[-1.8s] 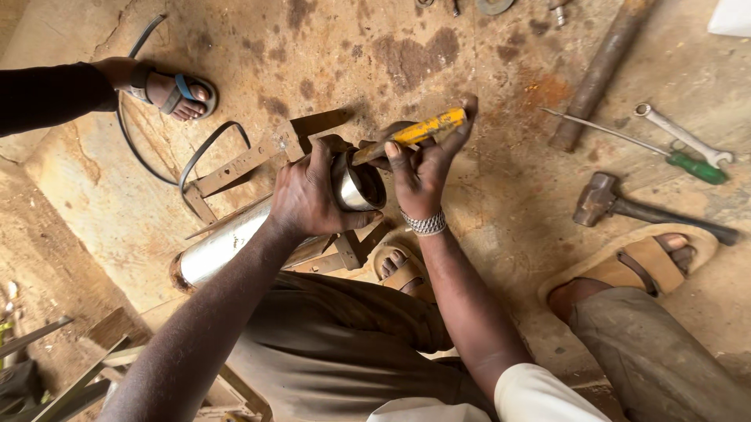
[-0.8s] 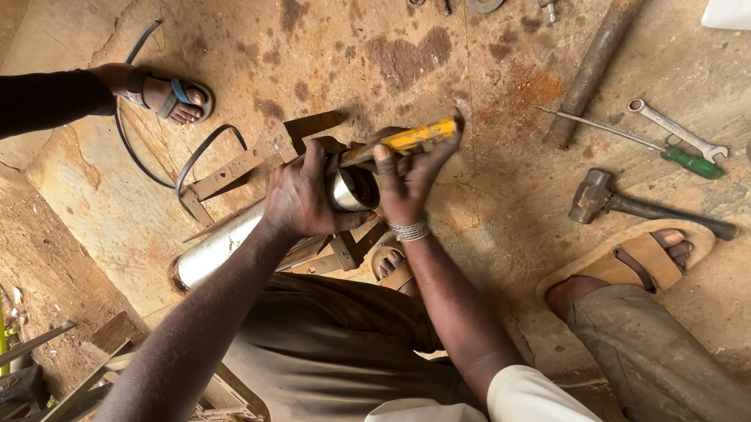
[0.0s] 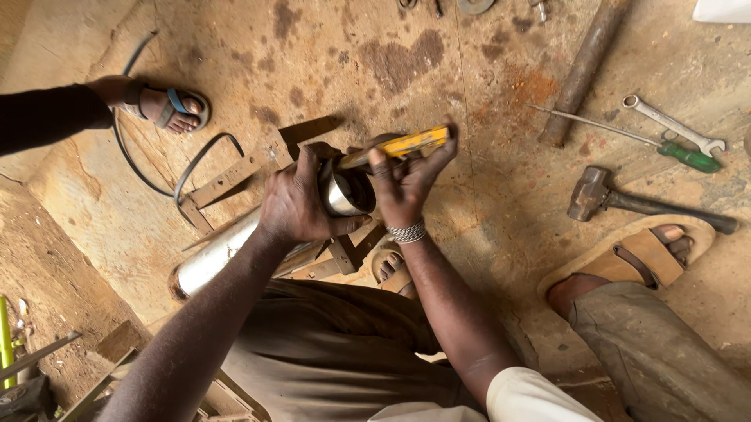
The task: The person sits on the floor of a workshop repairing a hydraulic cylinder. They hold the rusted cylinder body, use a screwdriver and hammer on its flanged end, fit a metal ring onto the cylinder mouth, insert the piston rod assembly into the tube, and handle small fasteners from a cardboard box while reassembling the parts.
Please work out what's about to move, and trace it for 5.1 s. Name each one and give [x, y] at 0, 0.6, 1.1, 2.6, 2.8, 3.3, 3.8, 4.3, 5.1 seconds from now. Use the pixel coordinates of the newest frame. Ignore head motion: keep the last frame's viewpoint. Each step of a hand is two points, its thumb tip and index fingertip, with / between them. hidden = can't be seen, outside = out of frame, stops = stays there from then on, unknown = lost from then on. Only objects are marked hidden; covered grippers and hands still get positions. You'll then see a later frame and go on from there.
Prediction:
shiny steel cylinder tube with black cable: [256, 237] [271, 243] [276, 245] [274, 240] stops
yellow chisel: [398, 148] [459, 129] [441, 146] [420, 161] [432, 158] [425, 161] [437, 157] [426, 158] [436, 155]
left hand: [362, 219]/[323, 145] [386, 236]/[364, 154] [385, 216]/[358, 161] [385, 213]/[349, 153] [388, 221]/[346, 154] [383, 212]/[351, 153] [388, 216]/[351, 153] [383, 209]/[355, 155] [386, 212]/[350, 144]
right hand: [381, 149]/[455, 120] [434, 138]/[474, 103] [416, 154]/[458, 123] [403, 164]/[436, 138] [404, 164]/[438, 139] [407, 163]/[444, 135] [408, 164]/[442, 139] [407, 163]/[439, 138] [406, 159]/[436, 137]

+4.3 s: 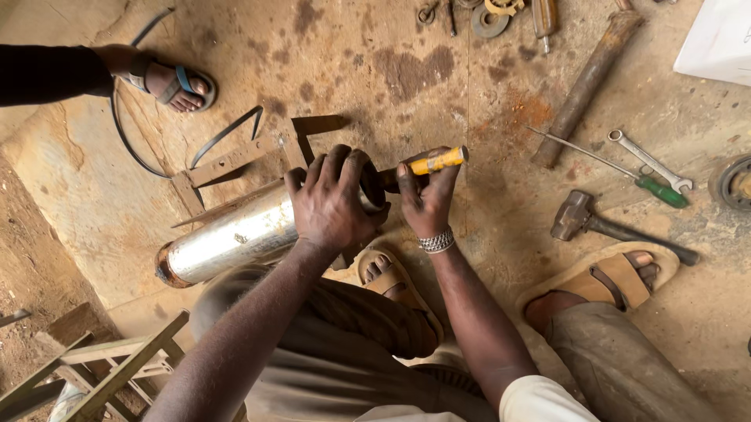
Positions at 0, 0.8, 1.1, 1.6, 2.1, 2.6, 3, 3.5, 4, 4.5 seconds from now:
yellow chisel: [426, 166] [435, 165] [435, 163] [417, 165] [423, 158] [407, 154] [457, 148] [447, 164] [437, 164] [461, 147]
left hand: [380, 209]/[360, 153] [382, 213]/[357, 143] [384, 211]/[360, 138] [381, 211]/[361, 139] [383, 211]/[354, 133] [380, 211]/[353, 134] [365, 224]/[375, 133] [378, 225]/[353, 159] [371, 213]/[345, 148] [356, 217]/[350, 127]
right hand: [407, 169]/[441, 148] [407, 165]/[437, 147] [410, 161]/[445, 143] [403, 163]/[434, 143] [400, 158]/[425, 139] [391, 155]/[412, 138] [431, 147]/[456, 134] [429, 164]/[454, 150] [414, 162]/[440, 144] [436, 148]/[465, 131]

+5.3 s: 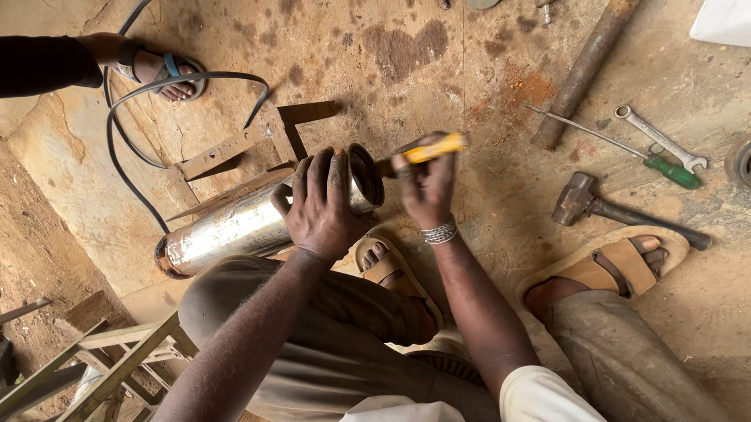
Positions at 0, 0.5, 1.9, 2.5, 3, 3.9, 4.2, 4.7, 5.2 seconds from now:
shiny steel cylinder tube with black cable: [265, 220] [266, 218] [267, 222] [265, 223] [267, 222] [258, 212] [253, 211] stops
yellow chisel: [422, 154] [466, 103] [483, 88] [483, 88] [483, 88] [479, 81] [500, 76] [650, 97] [642, 90]
small sledge hammer: [606, 210] [606, 210] [606, 210] [606, 210] [606, 210] [606, 210] [606, 210] [614, 197] [688, 175]
green-handled screwdriver: [635, 154] [635, 154] [635, 154] [635, 154] [635, 154] [635, 154] [635, 154] [731, 141] [737, 174]
rusty metal pipe: [584, 73] [584, 73] [584, 73] [584, 73] [584, 73] [584, 73] [584, 73] [693, 83] [698, 64]
left hand: [378, 213]/[337, 150] [377, 210]/[337, 151] [393, 210]/[339, 155] [391, 208]/[342, 157] [388, 213]/[341, 158] [367, 191]/[330, 129] [372, 184]/[329, 113] [379, 181]/[339, 102] [380, 176]/[338, 96]
right hand: [407, 154]/[427, 139] [463, 120]/[477, 94] [386, 198]/[376, 190] [379, 225]/[375, 195] [359, 163]/[361, 143] [479, 123]/[462, 99] [515, 92]/[491, 71] [578, 172]/[579, 135] [633, 166]/[618, 133]

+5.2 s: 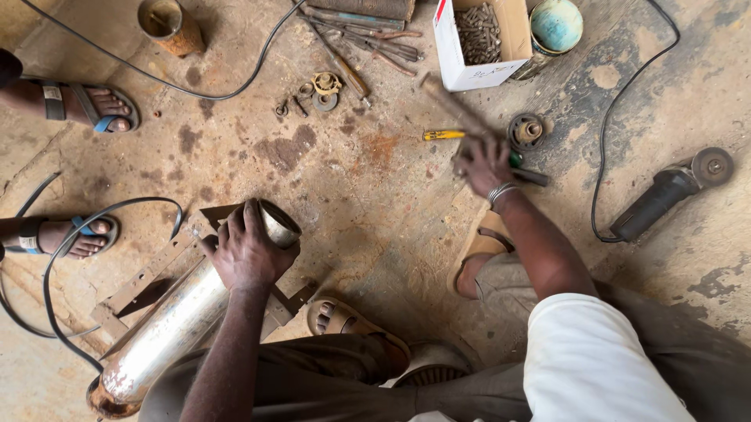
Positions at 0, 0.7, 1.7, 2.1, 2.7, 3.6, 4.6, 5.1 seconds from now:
shiny steel cylinder tube with black cable: [190, 312] [227, 286] stops
steel rod with thick grey copper-edged core: hidden hidden hidden [70, 223] [66, 203] [388, 199] [331, 182] [365, 214]
left hand: [300, 247]/[245, 197] outside unknown
right hand: [469, 179]/[449, 163] [429, 196]/[398, 169] [521, 241]/[508, 216] [527, 245]/[517, 221] [499, 225]/[488, 199] [407, 146]/[369, 152] [448, 149]/[444, 133] [545, 62]/[551, 55]

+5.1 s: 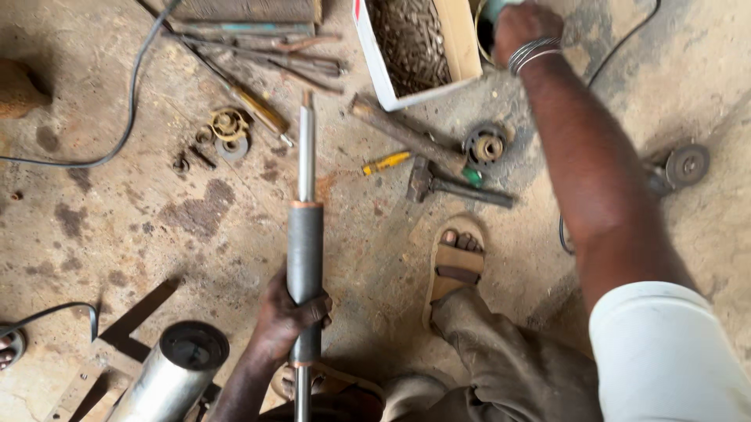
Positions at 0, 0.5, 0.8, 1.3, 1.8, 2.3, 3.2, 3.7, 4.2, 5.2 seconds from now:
steel rod with thick grey copper-edged core: [305, 281] [292, 281] [296, 281] [298, 280] [297, 280] [303, 274] [316, 261] [309, 274] [303, 276] [307, 252]
thin dark grease applicator stick: hidden [535, 37] [583, 33] [590, 33] [551, 35] [553, 13] [348, 88] [353, 119] [347, 149] [352, 142]
left hand: [330, 302]/[308, 259] [317, 301]/[296, 259] [321, 305]/[301, 258] [324, 304]/[302, 253] [325, 303]/[300, 254] [326, 299]/[302, 246] [333, 294]/[299, 238] [322, 313]/[330, 260] [318, 317]/[314, 256] [308, 279]/[286, 239]
right hand: [500, 37]/[507, 27] [560, 36]/[553, 38] [618, 26]/[609, 32] [611, 26]/[605, 30] [552, 42]/[552, 39] [552, 17]/[548, 24] [383, 100]/[381, 97] [380, 110]/[390, 107] [369, 128]/[376, 124] [380, 124]/[398, 108]

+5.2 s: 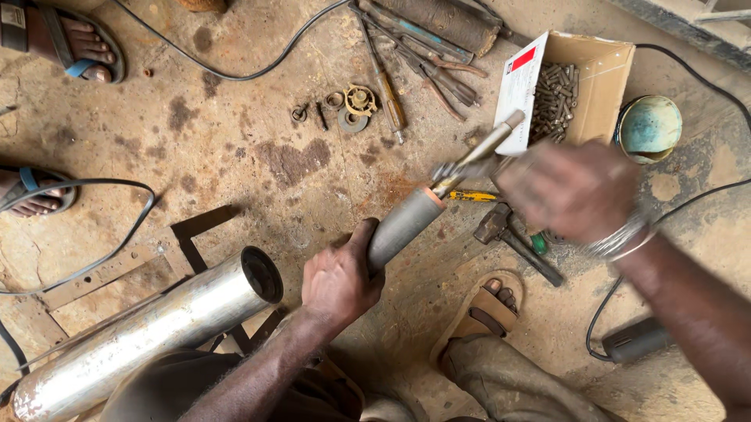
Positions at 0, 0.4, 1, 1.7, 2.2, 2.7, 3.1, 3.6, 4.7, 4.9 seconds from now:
steel rod with thick grey copper-edged core: [385, 244] [383, 245] [391, 269] [386, 281] [391, 276] [396, 273] [393, 263] [392, 260] [376, 273] [373, 297]
thin dark grease applicator stick: [479, 169] [519, 155] [470, 189] [532, 96] [521, 144] [468, 188] [465, 194] [492, 168] [429, 186] [468, 108]
left hand: [375, 268]/[372, 224] [370, 265]/[373, 223] [399, 303]/[403, 258] [378, 315]/[409, 298] [400, 311]/[407, 279] [403, 311]/[403, 254] [392, 301]/[388, 259] [384, 296]/[381, 242] [352, 300]/[389, 292] [337, 322]/[380, 322]
right hand: [515, 166]/[536, 160] [536, 167]/[556, 165] [511, 182]/[520, 178] [551, 120]/[552, 130] [535, 155]/[543, 159] [519, 178]/[531, 180] [511, 187]/[518, 185] [515, 175]/[521, 178] [456, 179]/[453, 180] [468, 137]/[462, 144]

